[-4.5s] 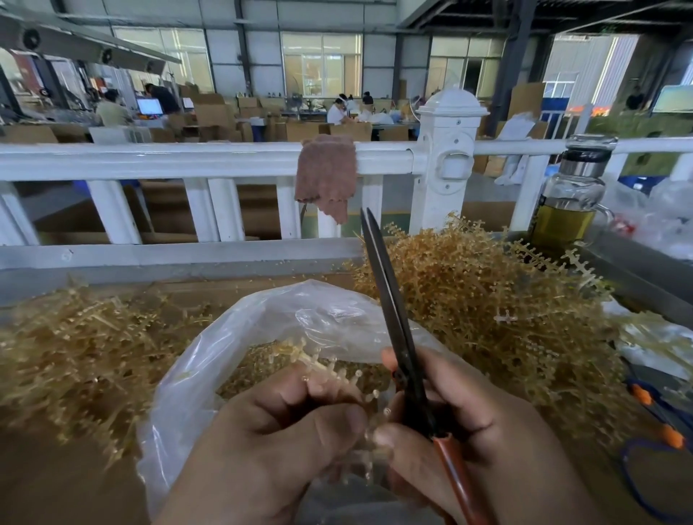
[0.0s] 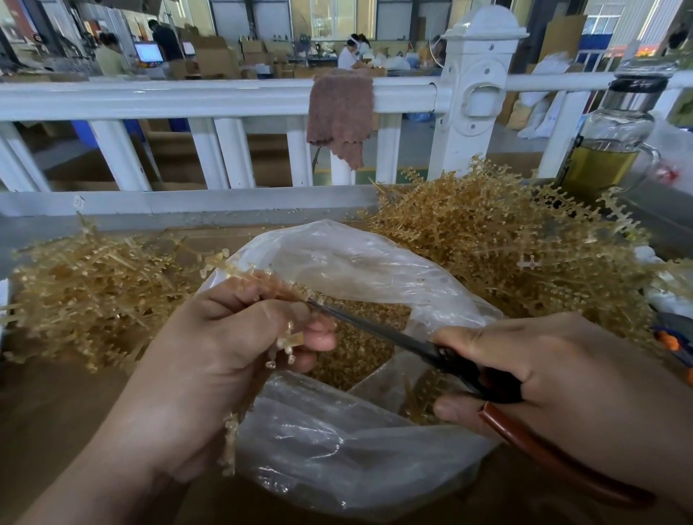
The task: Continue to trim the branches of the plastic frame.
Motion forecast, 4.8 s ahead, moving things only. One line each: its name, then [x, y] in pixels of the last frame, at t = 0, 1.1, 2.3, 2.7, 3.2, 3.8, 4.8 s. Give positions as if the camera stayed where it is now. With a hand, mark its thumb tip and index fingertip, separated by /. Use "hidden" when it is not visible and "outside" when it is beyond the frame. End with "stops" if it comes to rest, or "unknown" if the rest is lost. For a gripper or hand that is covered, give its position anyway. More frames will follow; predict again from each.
red-handled scissors: [455, 363] [448, 363] [442, 358] [442, 361] [438, 362] [450, 345] [460, 350]
amber branched plastic frame: [265, 336] [276, 337] [284, 343] [285, 345] [285, 342] [312, 335] [310, 336]
left hand: [299, 316]/[310, 317] [317, 327]/[323, 325] [318, 328]/[332, 330] [320, 328]/[330, 327] [326, 328]/[338, 337] [355, 324]/[331, 326] [316, 302]/[319, 321]
right hand: [432, 420]/[400, 338] [432, 419]/[407, 341] [428, 409]/[412, 350] [426, 410]/[415, 349] [419, 412]/[409, 359] [426, 384]/[425, 348] [439, 418]/[418, 340]

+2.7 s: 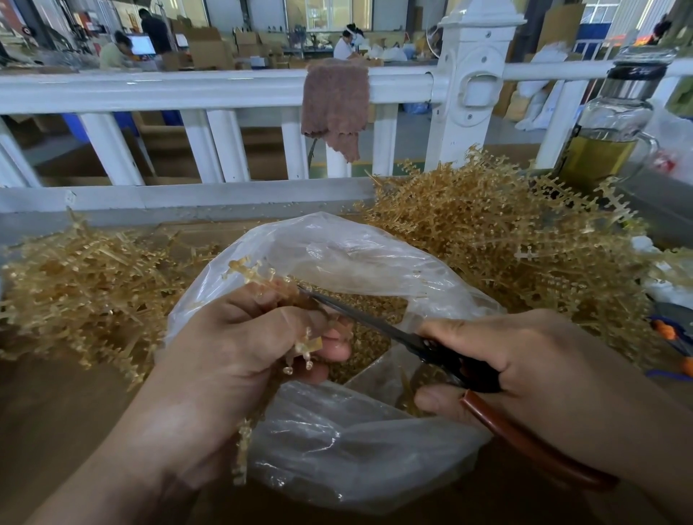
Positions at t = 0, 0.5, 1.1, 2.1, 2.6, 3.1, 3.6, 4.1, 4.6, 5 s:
red-handled scissors: [437, 352] [433, 353] [445, 336] [455, 340] [452, 338] [452, 339] [453, 342] [453, 343] [443, 344] [439, 335]
amber branched plastic frame: [279, 338] [279, 335] [306, 328] [303, 329] [304, 323] [312, 328] [317, 333] [316, 333] [310, 332] [310, 328]
left hand: [314, 321]/[325, 320] [321, 321]/[333, 329] [348, 316]/[325, 318] [309, 294]/[313, 313] [306, 283]/[312, 317] [343, 297]/[334, 320] [323, 299]/[317, 325] [324, 295]/[314, 325] [302, 264]/[327, 281] [289, 271]/[300, 279]
right hand: [421, 400]/[410, 341] [414, 403]/[405, 351] [420, 374]/[420, 339] [433, 408]/[413, 331] [422, 399]/[409, 330] [426, 394]/[415, 328] [427, 391]/[419, 332] [429, 391]/[412, 317] [422, 390]/[412, 312] [416, 389]/[408, 330]

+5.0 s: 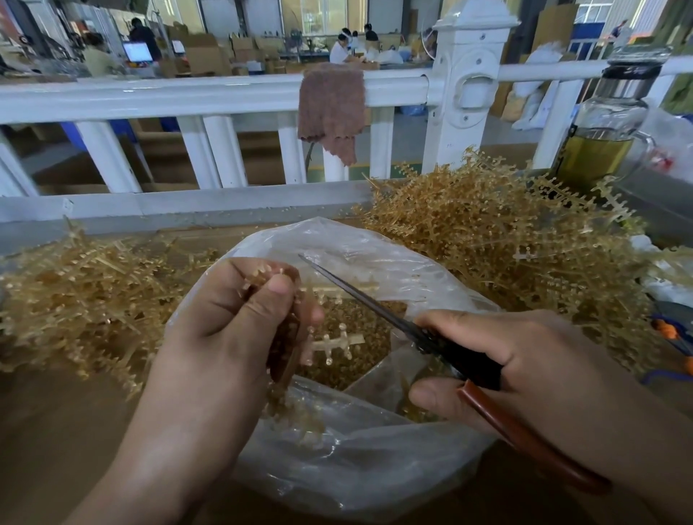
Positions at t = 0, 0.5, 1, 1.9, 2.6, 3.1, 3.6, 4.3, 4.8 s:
red-handled scissors: [436, 343] [435, 349] [442, 350] [440, 349] [442, 352] [441, 345] [424, 351] stops
amber branched plastic frame: [306, 338] [301, 347] [297, 354] [298, 354] [301, 360] [312, 350] [302, 353] [306, 347] [308, 350]
left hand: [283, 281]/[296, 288] [303, 300]/[291, 288] [304, 301]/[299, 290] [303, 304]/[305, 311] [329, 315]/[310, 320] [297, 288]/[301, 288] [278, 285]/[285, 313] [287, 282]/[287, 306] [280, 283]/[292, 307]
right hand: [413, 400]/[405, 338] [415, 418]/[398, 318] [422, 407]/[404, 327] [418, 412]/[402, 329] [424, 401]/[413, 352] [420, 393]/[422, 333] [406, 406]/[405, 341] [410, 407]/[398, 312] [404, 398]/[405, 326]

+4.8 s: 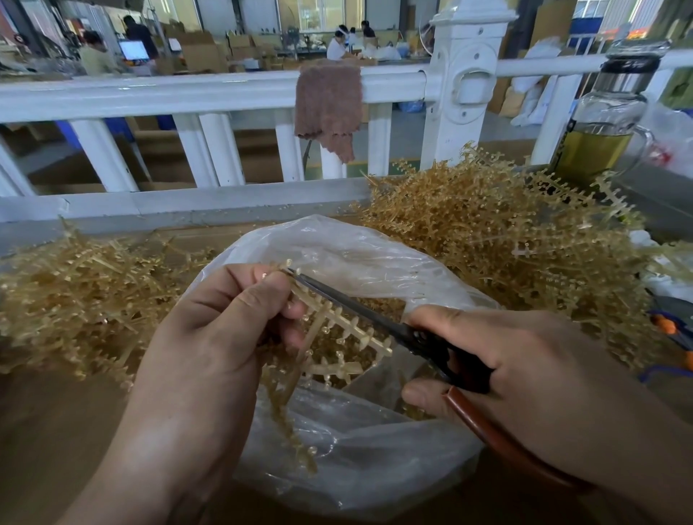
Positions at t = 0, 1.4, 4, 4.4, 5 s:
red-handled scissors: [427, 344] [424, 346] hidden [495, 279] [472, 291]
amber branched plastic frame: [306, 349] [306, 350] hidden [388, 317] [363, 320]

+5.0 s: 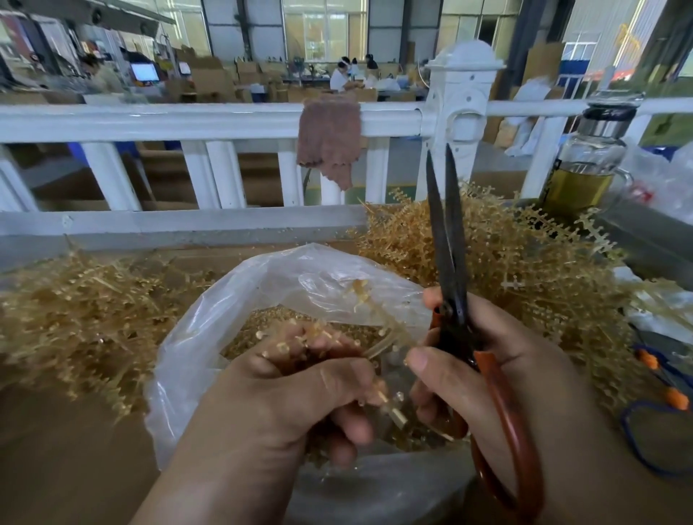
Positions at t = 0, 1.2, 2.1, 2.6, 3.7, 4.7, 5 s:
red-handled scissors: [455, 327] [451, 331] [401, 375] [397, 386] [407, 376] [408, 381] [409, 370]
amber branched plastic frame: [352, 352] [354, 335] [197, 283] [218, 283] [233, 287] [240, 293] [239, 284]
left hand: [377, 393]/[366, 384] [406, 433]/[407, 378] [231, 292]/[249, 293] [245, 294]/[255, 297] [256, 300]/[272, 298] [276, 302]/[283, 302] [280, 310]/[265, 306]
right hand: [397, 352]/[415, 296] [395, 392]/[405, 296] [367, 440]/[360, 325] [361, 464]/[359, 338] [377, 448]/[364, 361] [391, 456]/[369, 329] [387, 449]/[364, 343]

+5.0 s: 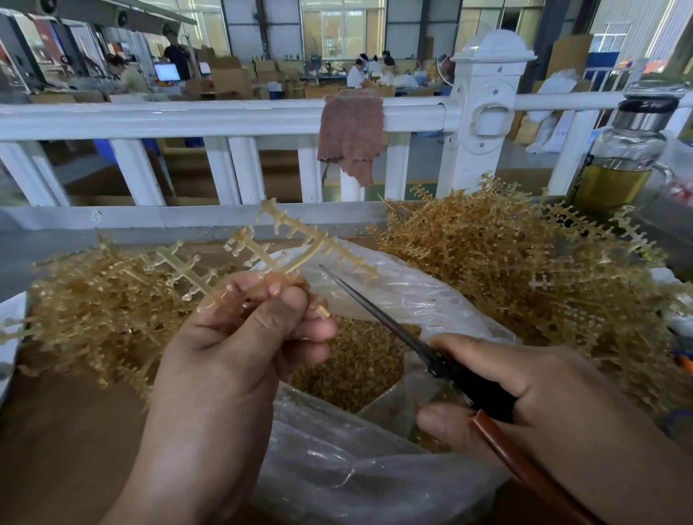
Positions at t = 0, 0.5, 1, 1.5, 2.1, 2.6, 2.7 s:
red-handled scissors: [447, 368] [446, 374] [444, 377] [442, 379] [439, 385] [440, 376] [441, 376]
amber branched plastic frame: [271, 276] [281, 274] [282, 280] [286, 279] [278, 286] [283, 290] [283, 290]
left hand: [311, 303]/[296, 299] [320, 296]/[303, 285] [307, 303]/[309, 293] [320, 296]/[313, 302] [293, 279]/[290, 297] [294, 306]/[294, 308] [294, 305]/[290, 306]
right hand: [427, 450]/[397, 339] [433, 469]/[398, 340] [422, 461]/[397, 367] [423, 449]/[398, 338] [412, 463]/[395, 351] [413, 447]/[405, 330] [415, 448]/[407, 329]

